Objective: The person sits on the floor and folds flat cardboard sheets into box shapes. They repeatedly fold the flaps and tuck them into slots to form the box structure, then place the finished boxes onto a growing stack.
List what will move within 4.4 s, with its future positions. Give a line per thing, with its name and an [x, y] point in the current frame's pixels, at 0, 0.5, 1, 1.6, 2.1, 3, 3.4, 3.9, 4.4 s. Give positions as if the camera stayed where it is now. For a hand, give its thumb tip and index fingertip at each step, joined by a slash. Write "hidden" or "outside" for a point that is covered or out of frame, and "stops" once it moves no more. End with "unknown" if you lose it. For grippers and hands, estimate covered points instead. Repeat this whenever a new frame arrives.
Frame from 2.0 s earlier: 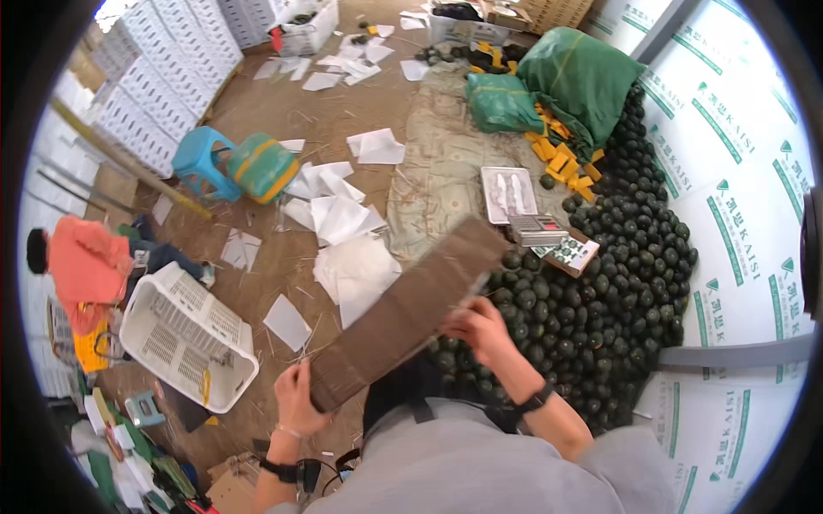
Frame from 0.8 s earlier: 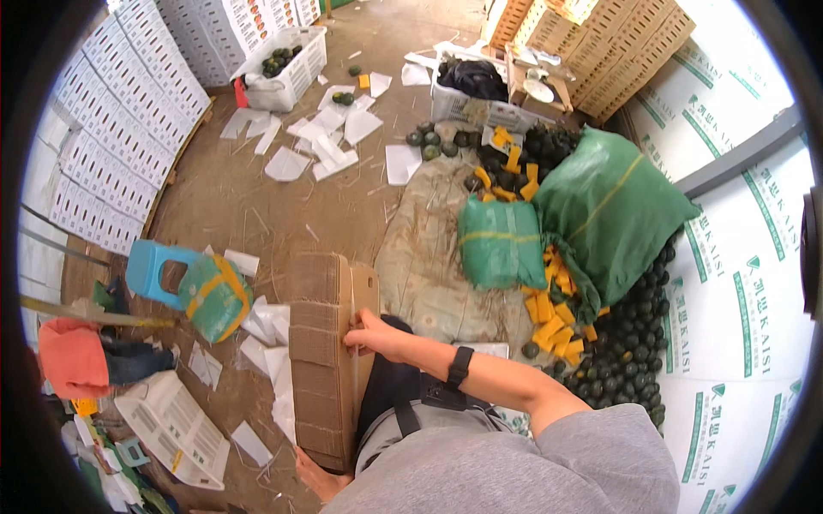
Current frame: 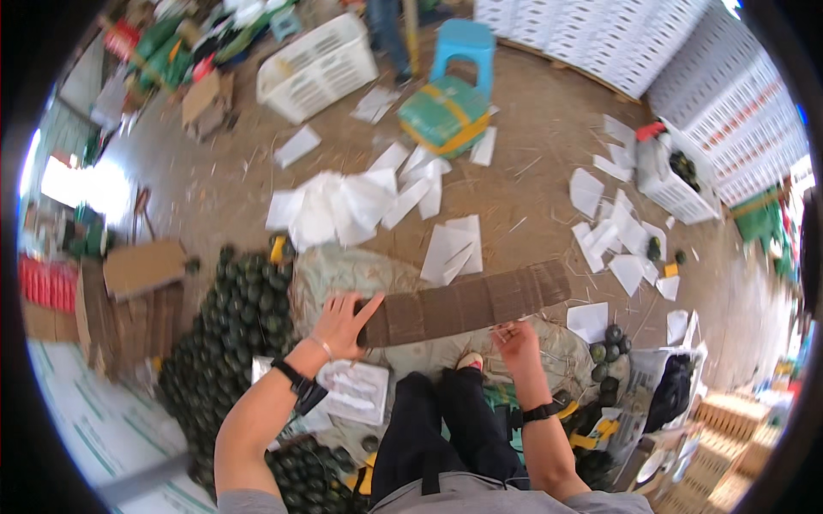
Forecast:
stack of flat cardboard sheets: [463, 305] [408, 295] [422, 328] [455, 340] [428, 332] [435, 400] [416, 404] [420, 403] [434, 375]
white binding strap: [432, 304] [434, 312] [429, 336] [457, 344] [437, 344] [433, 383] [413, 390] [422, 386] hidden
left hand: [361, 343]/[379, 293] [354, 323]/[344, 284] [366, 342]/[359, 307] [437, 354]/[415, 325] [410, 351]/[389, 313] [357, 410]/[324, 399] [367, 414]/[336, 408] [375, 413]/[346, 410] [442, 379]/[429, 369]
right hand: [514, 323]/[514, 324] [457, 304]/[457, 304] [446, 331]/[443, 331] [442, 350]/[433, 350] [420, 370]/[411, 363] [491, 413]/[474, 395] [411, 372]/[416, 372] [411, 384]/[413, 385] [440, 346]/[441, 351]

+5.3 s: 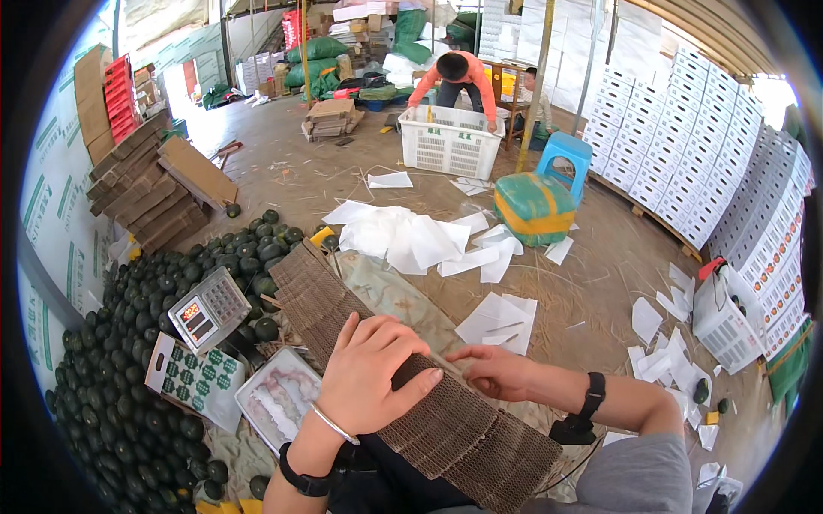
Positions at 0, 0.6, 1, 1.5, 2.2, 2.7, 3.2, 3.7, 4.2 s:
stack of flat cardboard sheets: [418, 385] [433, 389] [408, 381] [540, 334] [554, 338] [496, 310] [438, 265] [397, 275] [398, 275]
white binding strap: hidden [490, 388] [456, 387] [598, 195] hidden hidden hidden hidden hidden
thin cardboard scrap strips: hidden hidden hidden hidden hidden hidden hidden [465, 345] [426, 343]
left hand: [436, 376]/[422, 355] [437, 369]/[428, 346] [354, 345]/[326, 308] [550, 256]/[527, 213] [534, 296]/[521, 291] [462, 242]/[479, 240] [390, 266]/[368, 229] [349, 270]/[315, 210] [363, 279]/[346, 217]
right hand: [464, 370]/[450, 358] [525, 368]/[508, 372] [421, 348]/[419, 355] [695, 230]/[690, 249] [580, 301]/[556, 293] [512, 251]/[493, 212] [405, 289]/[430, 259] [438, 345]/[436, 347] [426, 334]/[425, 336]

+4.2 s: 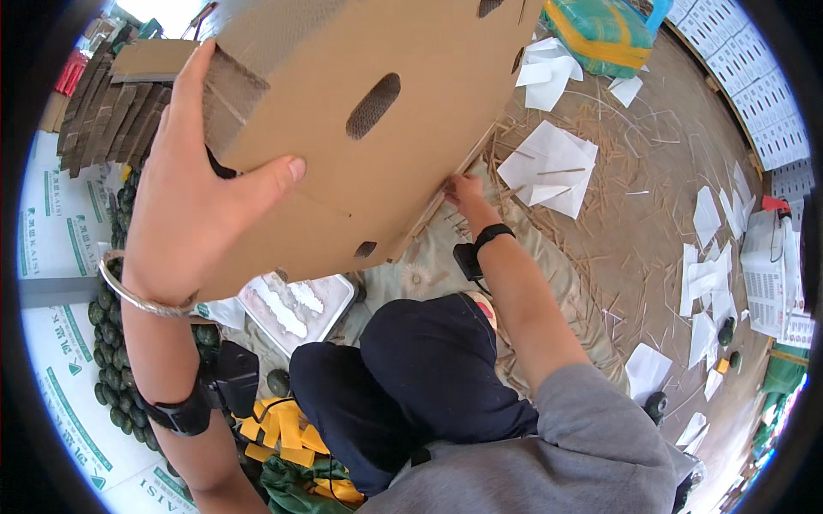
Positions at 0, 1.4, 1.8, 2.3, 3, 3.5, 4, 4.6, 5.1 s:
stack of flat cardboard sheets: [360, 128] [372, 80] [387, 98] [305, 292] [498, 249] [471, 288] [326, 407] [253, 446] [268, 448]
digital platform scale: [293, 306] [293, 306] [293, 306] [293, 306] [293, 306] [293, 306] [293, 306] [293, 306] [260, 305]
thin cardboard scrap strips: [450, 186] hidden [625, 197] hidden hidden hidden hidden hidden hidden
left hand: [277, 159]/[222, 46] [292, 164]/[211, 62] [311, 165]/[227, 48] [347, 284]/[276, 122] [215, 337]/[216, 217] [336, 210]/[367, 208] [204, 433]/[199, 357] outside outside
right hand: [451, 173]/[449, 176] [458, 287]/[459, 285] [681, 223]/[680, 229] [695, 175]/[669, 170] [709, 254]/[686, 247] [624, 186]/[606, 184] [575, 227]/[554, 191] [360, 494]/[292, 402] [318, 306]/[309, 266]

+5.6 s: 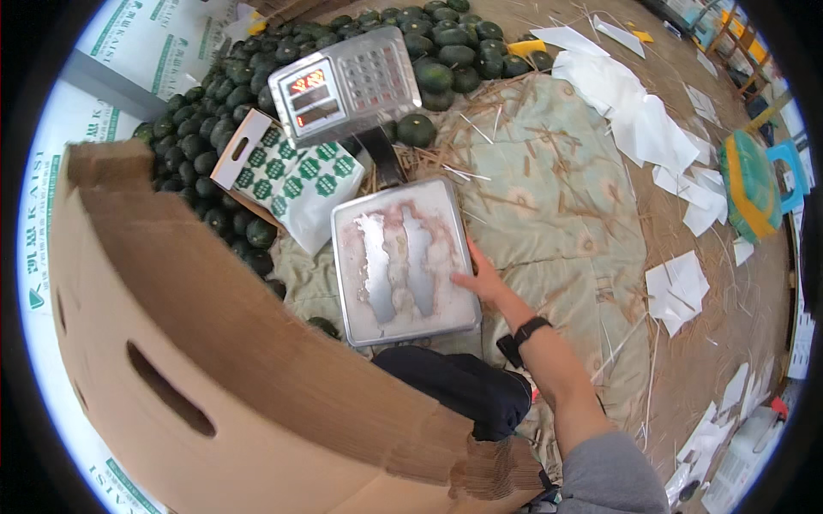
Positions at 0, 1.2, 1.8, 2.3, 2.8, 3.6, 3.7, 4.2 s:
stack of flat cardboard sheets: [231, 373] [278, 510] hidden hidden hidden hidden hidden hidden
brown cardboard tray box: hidden outside outside [298, 458] [273, 473] hidden hidden hidden
left hand: [176, 494]/[187, 477] [258, 467]/[227, 406] [322, 490]/[310, 463] outside outside/[216, 489] [140, 412]/[154, 384] [141, 415]/[157, 392] [174, 412]/[194, 392]
right hand: [453, 278]/[468, 237] [618, 407]/[630, 313] [576, 452]/[532, 436] [659, 432]/[665, 415] [666, 402]/[692, 339] outside outside [558, 347]/[531, 373]

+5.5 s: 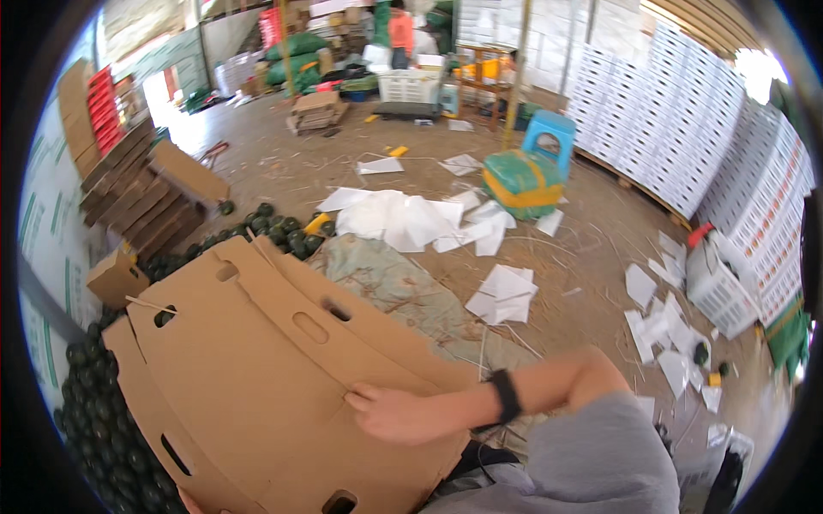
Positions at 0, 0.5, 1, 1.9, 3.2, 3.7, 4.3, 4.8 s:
brown cardboard tray box: [257, 392] [284, 380] [278, 410] [292, 376] [355, 422] [246, 374] [133, 287] [133, 287]
brown cardboard tray box: hidden hidden hidden hidden hidden [309, 364] [280, 383] [281, 426]
left hand: [229, 510]/[190, 482] [278, 491]/[257, 458] outside outside/[317, 510] [255, 475]/[237, 453] unknown
right hand: [380, 423]/[358, 401] [385, 383]/[362, 375] [444, 438]/[440, 421] [409, 433]/[392, 431] [334, 399]/[329, 384] [394, 366]/[397, 321] [360, 410]/[346, 392] [372, 405]/[343, 390]

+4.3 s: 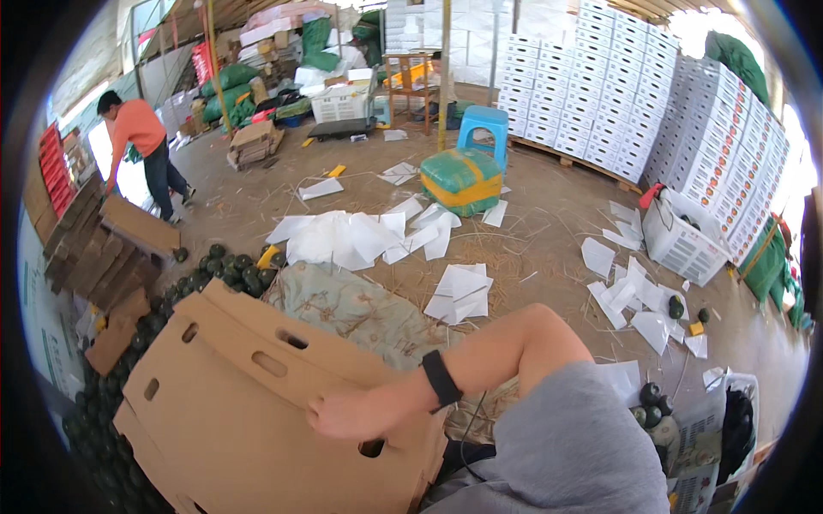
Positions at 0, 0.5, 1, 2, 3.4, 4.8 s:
brown cardboard tray box: [257, 418] [263, 461] [236, 464] [205, 359] [115, 414] [87, 399]
brown cardboard tray box: hidden hidden hidden [300, 482] [300, 482] [237, 443]
left hand: outside outside/[260, 509] outside unknown
right hand: [338, 431]/[321, 416] [346, 424]/[316, 414] [379, 380]/[385, 373] [358, 447]/[340, 443] [309, 328]/[287, 291] [408, 419]/[393, 415]

